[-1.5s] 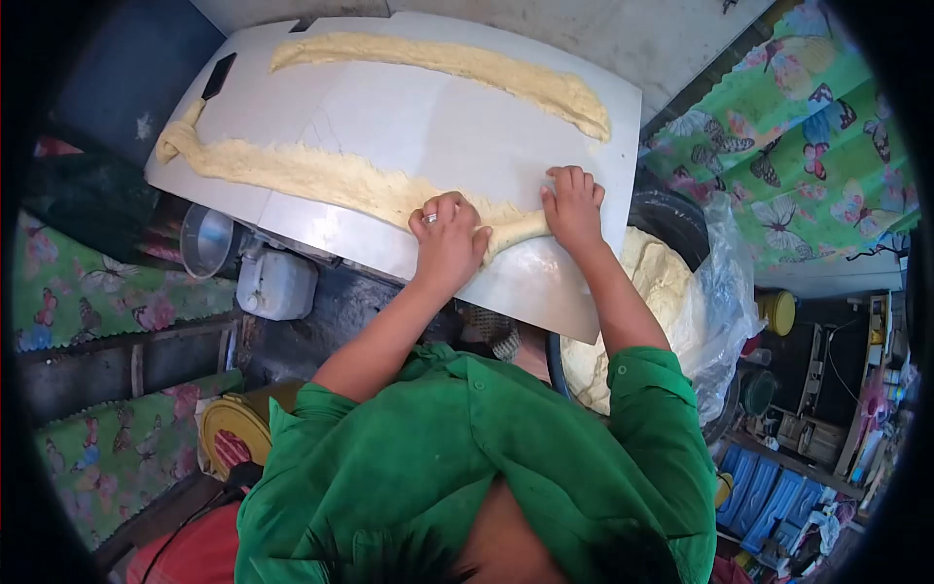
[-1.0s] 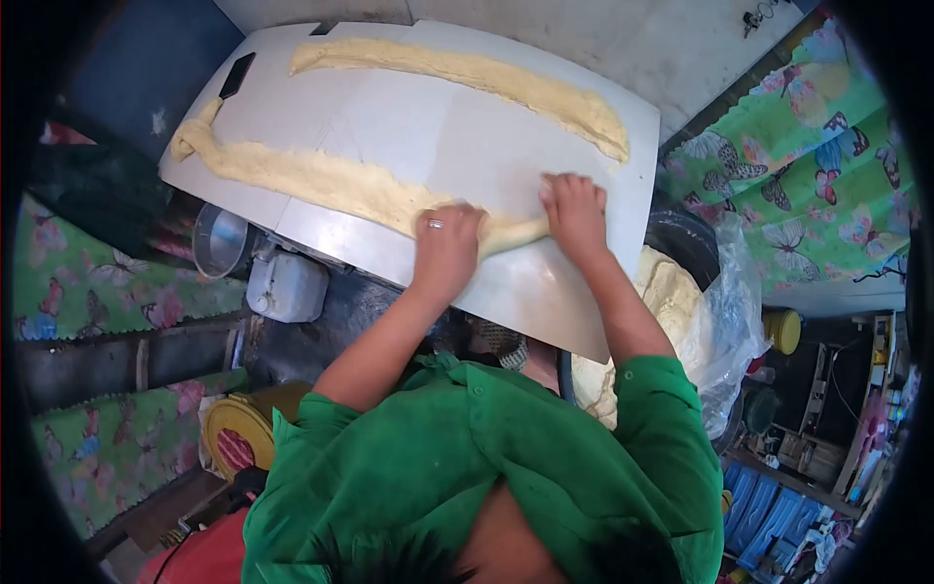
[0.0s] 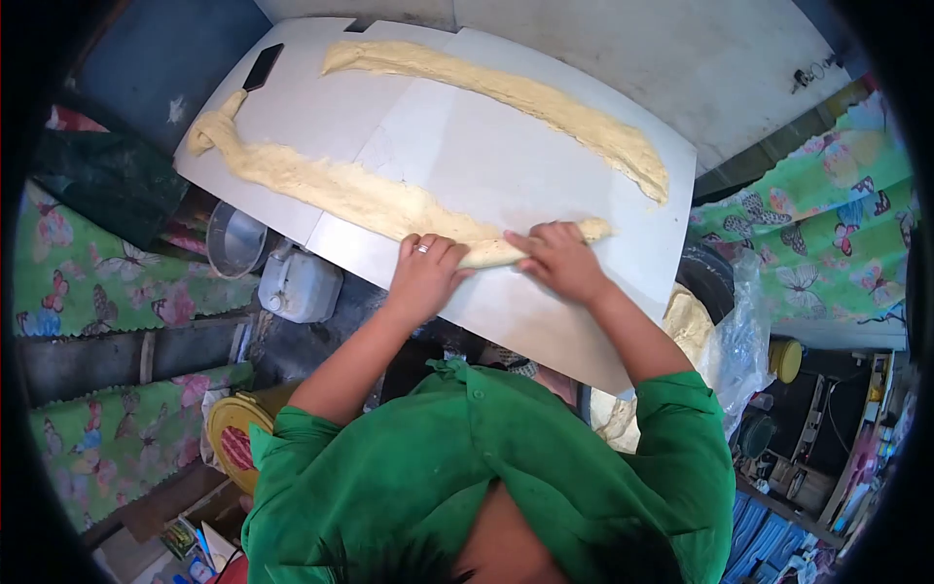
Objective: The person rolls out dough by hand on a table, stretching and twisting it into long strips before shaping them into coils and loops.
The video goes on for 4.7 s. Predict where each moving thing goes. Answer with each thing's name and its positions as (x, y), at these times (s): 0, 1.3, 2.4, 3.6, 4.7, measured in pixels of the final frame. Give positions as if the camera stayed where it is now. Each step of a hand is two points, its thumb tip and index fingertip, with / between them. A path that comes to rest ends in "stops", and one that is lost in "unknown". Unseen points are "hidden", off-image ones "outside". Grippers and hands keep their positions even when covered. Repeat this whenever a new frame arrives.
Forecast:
rolled dough rope: (438, 234) (407, 213) (375, 203) (338, 182) (322, 156)
left hand: (472, 273)/(468, 246) (426, 222)/(422, 201) (372, 230)/(364, 218) (319, 205)/(321, 184) (295, 185)/(289, 169)
right hand: (519, 266)/(509, 234) (471, 178)/(461, 152) (441, 210)/(436, 182) (371, 193)/(356, 162) (338, 162)/(337, 137)

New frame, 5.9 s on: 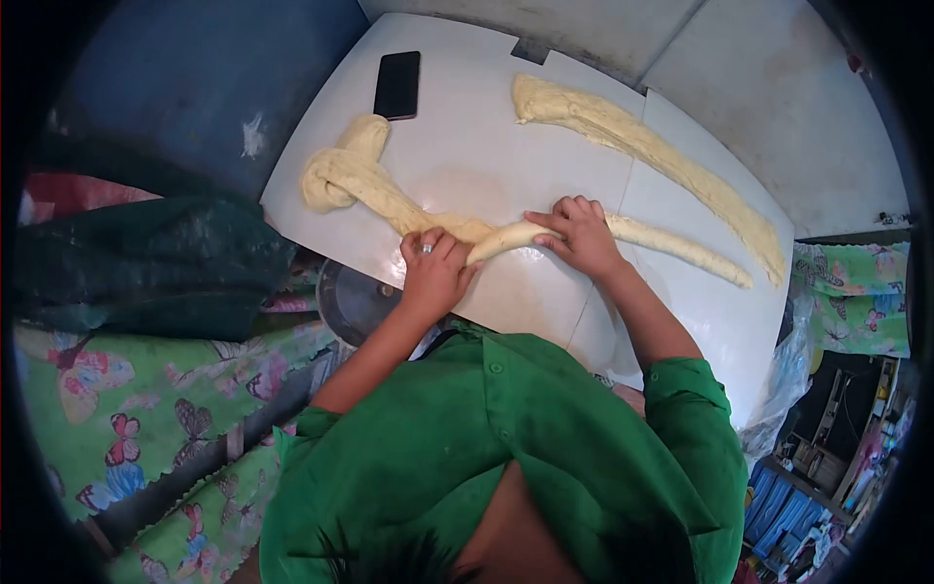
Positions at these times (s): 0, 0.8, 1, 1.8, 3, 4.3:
rolled dough rope: (547, 228) (570, 207) (580, 248) (621, 248) (564, 229) (598, 253)
left hand: (476, 274)/(466, 253) (458, 255)/(457, 227) (457, 266)/(456, 239) (646, 278)/(641, 226) (824, 309)/(824, 290) (442, 269)/(453, 220)
right hand: (537, 244)/(532, 219) (520, 186)/(534, 152) (552, 282)/(557, 237) (696, 211)/(712, 194) (636, 295)/(646, 259) (461, 291)/(462, 248)

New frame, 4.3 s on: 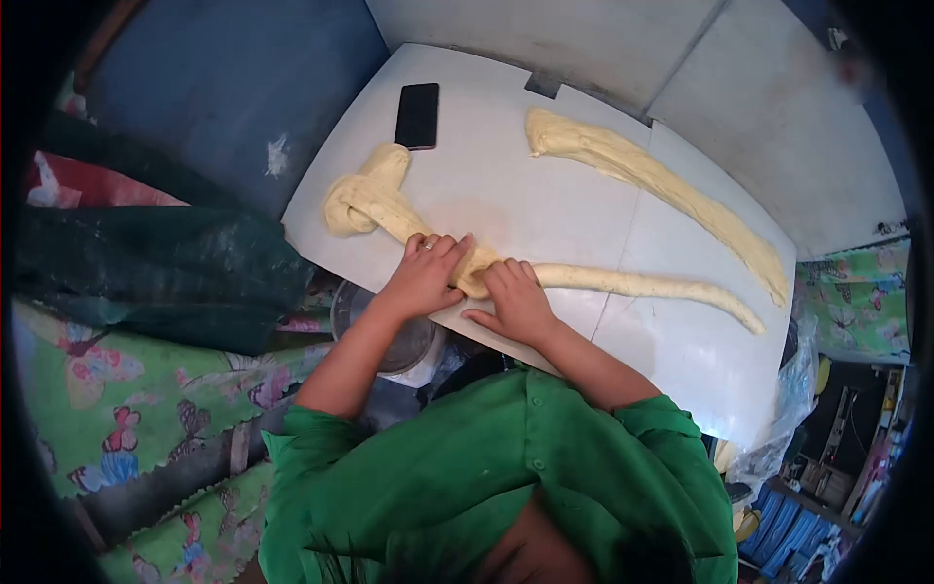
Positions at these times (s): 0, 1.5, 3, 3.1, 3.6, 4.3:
rolled dough rope: (606, 280) (624, 287) (653, 299) (657, 292) (696, 434) (817, 480)
stretched dough strip: hidden (383, 206) (407, 221) stops
left hand: (457, 294)/(469, 247) (454, 328)/(462, 290) (600, 327)/(610, 273) (569, 305)/(581, 259) (643, 357)/(652, 337) (761, 468)/(773, 457)
right hand: (475, 315)/(477, 274) (498, 225)/(519, 182) (679, 315)/(688, 285) (681, 324)/(692, 298) (735, 485)/(740, 466) (777, 511)/(781, 509)

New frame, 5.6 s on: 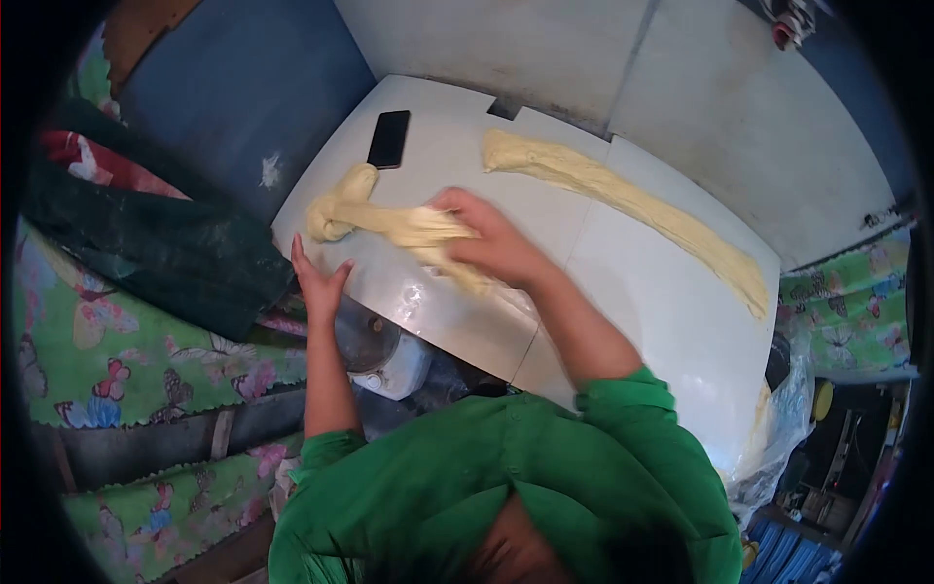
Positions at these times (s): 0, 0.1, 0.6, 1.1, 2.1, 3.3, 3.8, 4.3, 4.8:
stretched dough strip: (394, 223) (482, 248) (662, 342) (655, 353) (637, 343) (497, 288) (443, 260) (499, 293) (604, 325)
left hand: (348, 263)/(297, 235) (368, 244)/(325, 200) (551, 287)/(545, 263) (417, 261)/(420, 226) (736, 454)/(750, 421) (358, 221)/(321, 208) (327, 230)/(325, 205) (325, 212)/(324, 189) (569, 304)/(574, 257)
right hand: (448, 250)/(427, 219) (609, 298)/(577, 244) (752, 410)/(755, 391) (744, 403)/(746, 388) (758, 407)/(772, 384) (509, 327)/(496, 263) (393, 291)/(384, 236) (349, 273)/(355, 227) (610, 364)/(636, 322)

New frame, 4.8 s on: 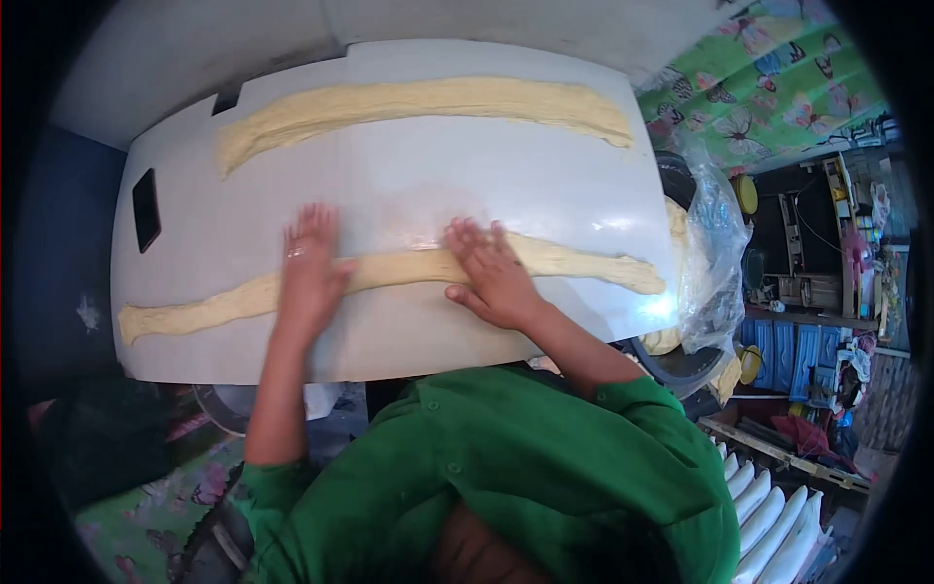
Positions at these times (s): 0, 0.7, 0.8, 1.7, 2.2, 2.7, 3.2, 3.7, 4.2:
stretched dough strip: (397, 267) (498, 257) (505, 259) (457, 263) (417, 266) (408, 266) (399, 267) (347, 273) (305, 282)
left hand: (353, 263)/(330, 209) (650, 340)/(655, 289) (650, 336)/(651, 288) (610, 303)/(598, 271) (577, 299)/(561, 264) (548, 291)/(525, 259) (529, 317)/(510, 282) (436, 319)/(416, 285) (396, 348)/(380, 307)
right hand: (446, 296)/(452, 232) (670, 235)/(668, 208) (645, 234)/(657, 197) (554, 216)/(557, 170) (508, 232)/(497, 188) (461, 218)/(454, 170) (397, 240)/(370, 200) (349, 251)/(325, 212) (279, 225)/(274, 174)

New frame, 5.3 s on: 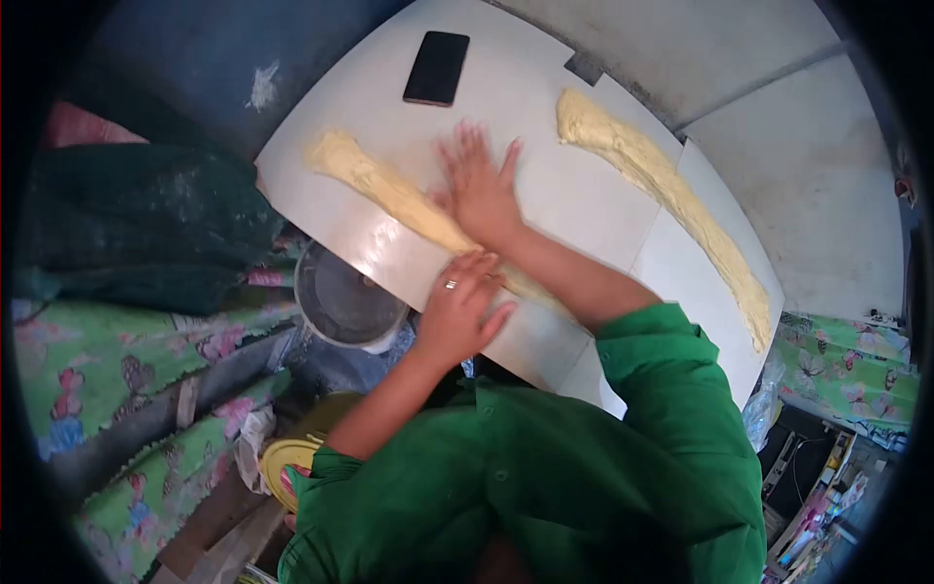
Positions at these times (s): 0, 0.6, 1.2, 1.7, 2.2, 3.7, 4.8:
stretched dough strip: (504, 270) (453, 241) (436, 228) (422, 223) (528, 242) (518, 260) (674, 374)
left hand: (507, 308)/(500, 270) (431, 271)/(430, 232) (363, 219)/(358, 184) (334, 182)/(316, 152) (311, 184)/(287, 151) (497, 275)/(450, 239) (695, 458)/(711, 443)
right hand: (437, 190)/(443, 141) (399, 147)/(412, 102) (344, 122)/(343, 82) (300, 125)/(301, 80) (287, 94)/(309, 62) (437, 148)/(441, 102) (726, 386)/(748, 370)

